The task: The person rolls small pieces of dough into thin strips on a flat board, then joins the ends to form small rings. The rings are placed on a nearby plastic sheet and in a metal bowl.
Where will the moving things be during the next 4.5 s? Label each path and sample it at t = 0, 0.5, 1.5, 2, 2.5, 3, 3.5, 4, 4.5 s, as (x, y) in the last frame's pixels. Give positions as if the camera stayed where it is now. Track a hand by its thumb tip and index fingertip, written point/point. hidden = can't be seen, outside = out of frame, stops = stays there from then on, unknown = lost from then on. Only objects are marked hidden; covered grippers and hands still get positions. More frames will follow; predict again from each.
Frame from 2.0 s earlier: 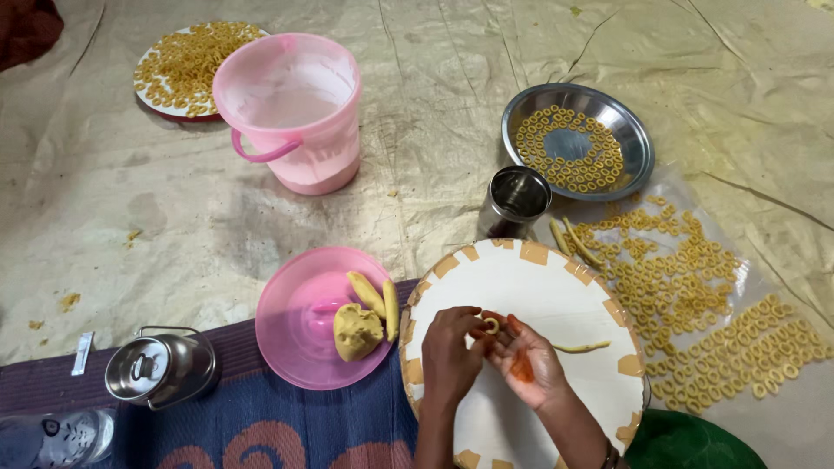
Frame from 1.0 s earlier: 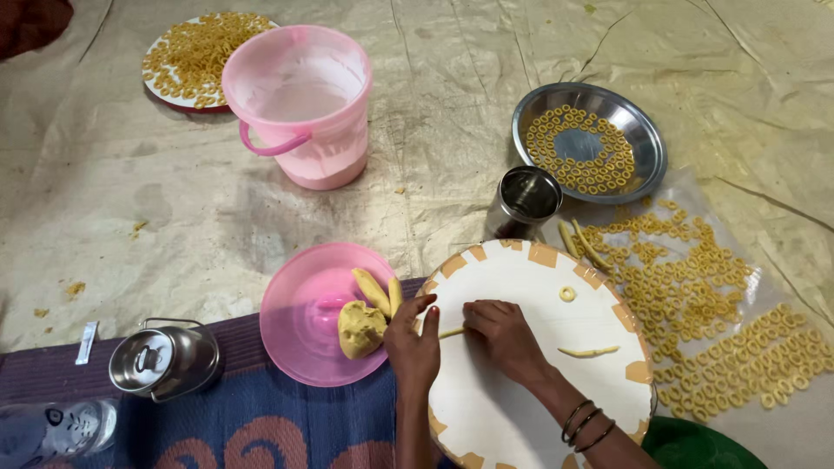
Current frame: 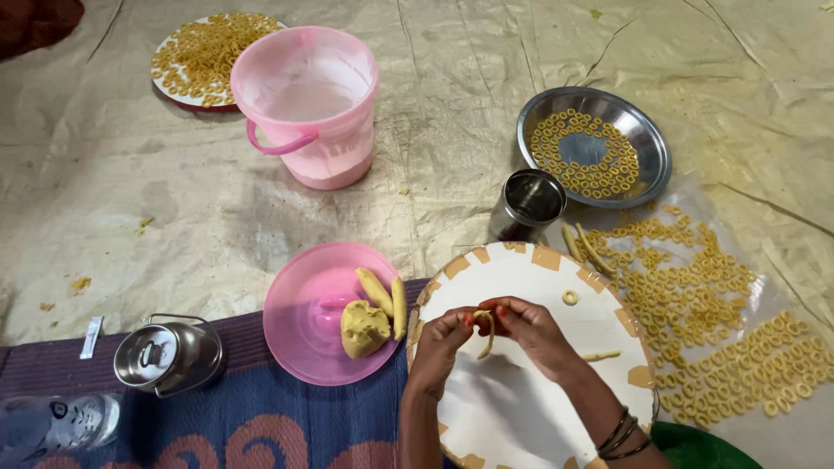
dough strip / ring: (486, 323) (473, 310) (481, 321) (464, 307) (465, 310) (498, 333) (526, 308) (555, 284) (555, 284)
dough strip / ring: hidden hidden hidden hidden (521, 336) (524, 337) (527, 339) (518, 341) (503, 355)
left hand: (471, 321)/(482, 317) (469, 316)/(478, 307) (481, 331)/(477, 323) (463, 314)/(464, 318) (478, 316)/(476, 312) (490, 335)/(495, 325) (457, 314)/(453, 303) (452, 313)/(448, 302) (448, 312)/(443, 301)
right hand: (497, 312)/(482, 312) (484, 327)/(476, 331) (498, 325)/(492, 336) (528, 343)/(528, 329) (522, 334)/(517, 326) (514, 312)/(489, 314) (543, 292)/(546, 275) (519, 360)/(522, 343) (510, 359)/(507, 351)

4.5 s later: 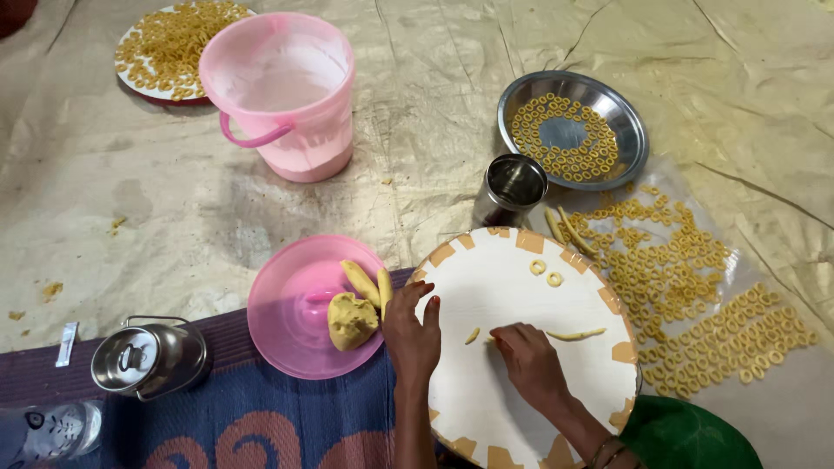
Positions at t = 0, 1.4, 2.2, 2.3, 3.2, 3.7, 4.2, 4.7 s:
right hand: (498, 343)/(494, 335) (445, 374)/(452, 326) (451, 311)/(445, 273) (458, 269)/(459, 233) (451, 300)/(442, 264) (440, 327)/(431, 287) (449, 314)/(441, 271) (437, 304)/(431, 266)

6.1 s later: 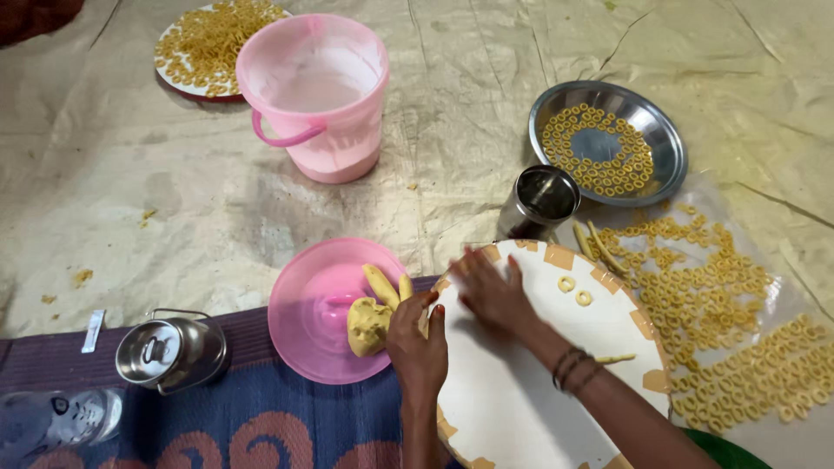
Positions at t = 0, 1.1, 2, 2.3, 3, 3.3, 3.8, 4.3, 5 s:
left hand: (438, 306)/(433, 294) (437, 306)/(432, 293) (436, 304)/(432, 294) (436, 304)/(433, 294) (441, 308)/(435, 296) (473, 320)/(473, 313) (493, 324)/(503, 323) (486, 312)/(494, 308) (498, 335)/(505, 324)
right hand: (461, 295)/(455, 260) (457, 348)/(448, 305) (477, 269)/(475, 234) (456, 325)/(449, 286) (512, 330)/(509, 320) (514, 329)/(510, 317) (521, 320)/(508, 313) (504, 330)/(495, 329) (514, 342)/(503, 340)

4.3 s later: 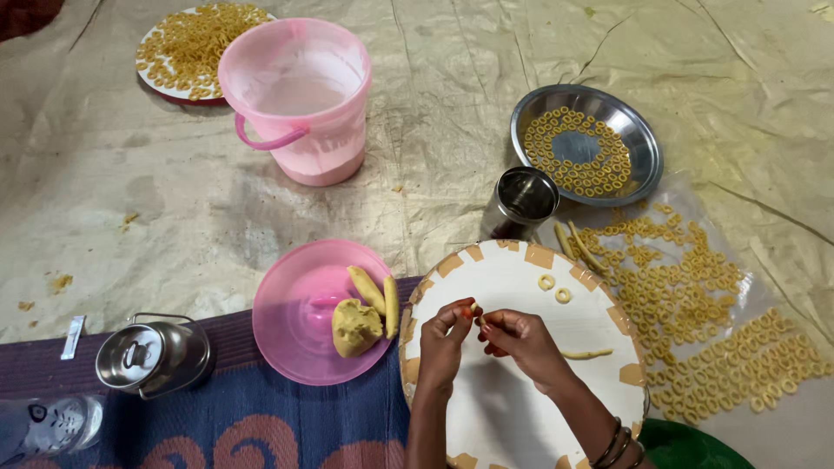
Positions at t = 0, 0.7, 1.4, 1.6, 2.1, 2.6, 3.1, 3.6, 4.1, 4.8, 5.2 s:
dough strip / ring: (477, 313) (489, 323) (490, 326) (491, 324) (476, 305) (468, 308) (468, 311) (474, 319) (470, 338) (481, 348) (484, 349)
left hand: (469, 310)/(477, 306) (480, 332)/(487, 321) (484, 332)/(487, 320) (495, 341)/(489, 325) (468, 310)/(476, 297) (456, 309)/(467, 300) (477, 322)/(471, 298) (480, 326)/(476, 317) (453, 323)/(470, 321) (471, 346)/(475, 334) (483, 353)/(478, 337)
right hand: (486, 327)/(478, 327) (495, 338)/(486, 337) (500, 328)/(493, 337) (500, 324)/(495, 340) (507, 328)/(497, 332) (495, 337)/(492, 333) (495, 335)/(494, 334) stops

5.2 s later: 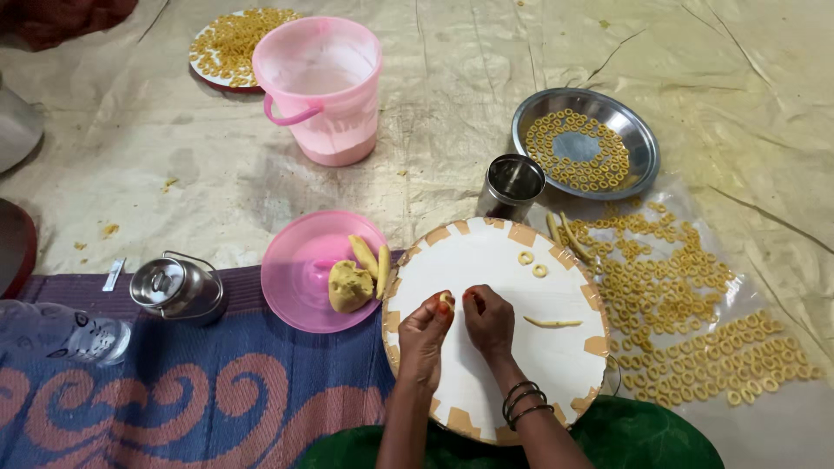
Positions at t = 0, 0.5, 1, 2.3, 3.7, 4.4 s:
dough strip / ring: (446, 300) (467, 288) (498, 305) (554, 261) stops
thin dough strip: (553, 323) (553, 323) (553, 323) (536, 311) (487, 289) hidden
left hand: (447, 307)/(447, 295) (466, 294)/(465, 288) (488, 313)/(497, 301) (439, 273)/(439, 261) (510, 323)/(470, 280) (493, 329)/(460, 280)
right hand: (467, 294)/(470, 295) (475, 296)/(478, 286) (498, 313)/(489, 294) (536, 320)/(534, 302) (560, 274)/(555, 263) (564, 270)/(560, 261)

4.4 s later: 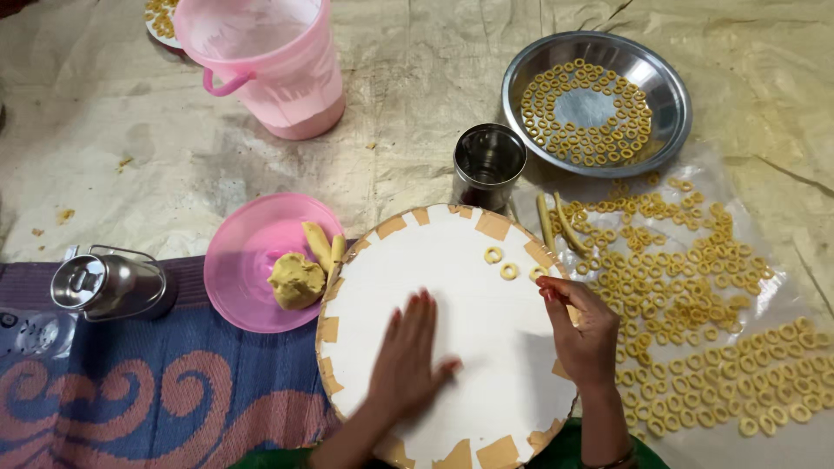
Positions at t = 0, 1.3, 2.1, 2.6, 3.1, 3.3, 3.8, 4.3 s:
left hand: (462, 359)/(426, 298) (483, 240)/(447, 197) (481, 262)/(445, 216) (493, 421)/(468, 343) (480, 312)/(440, 263) (508, 429)/(471, 358) (479, 285)/(436, 239) (511, 427)/(466, 356)

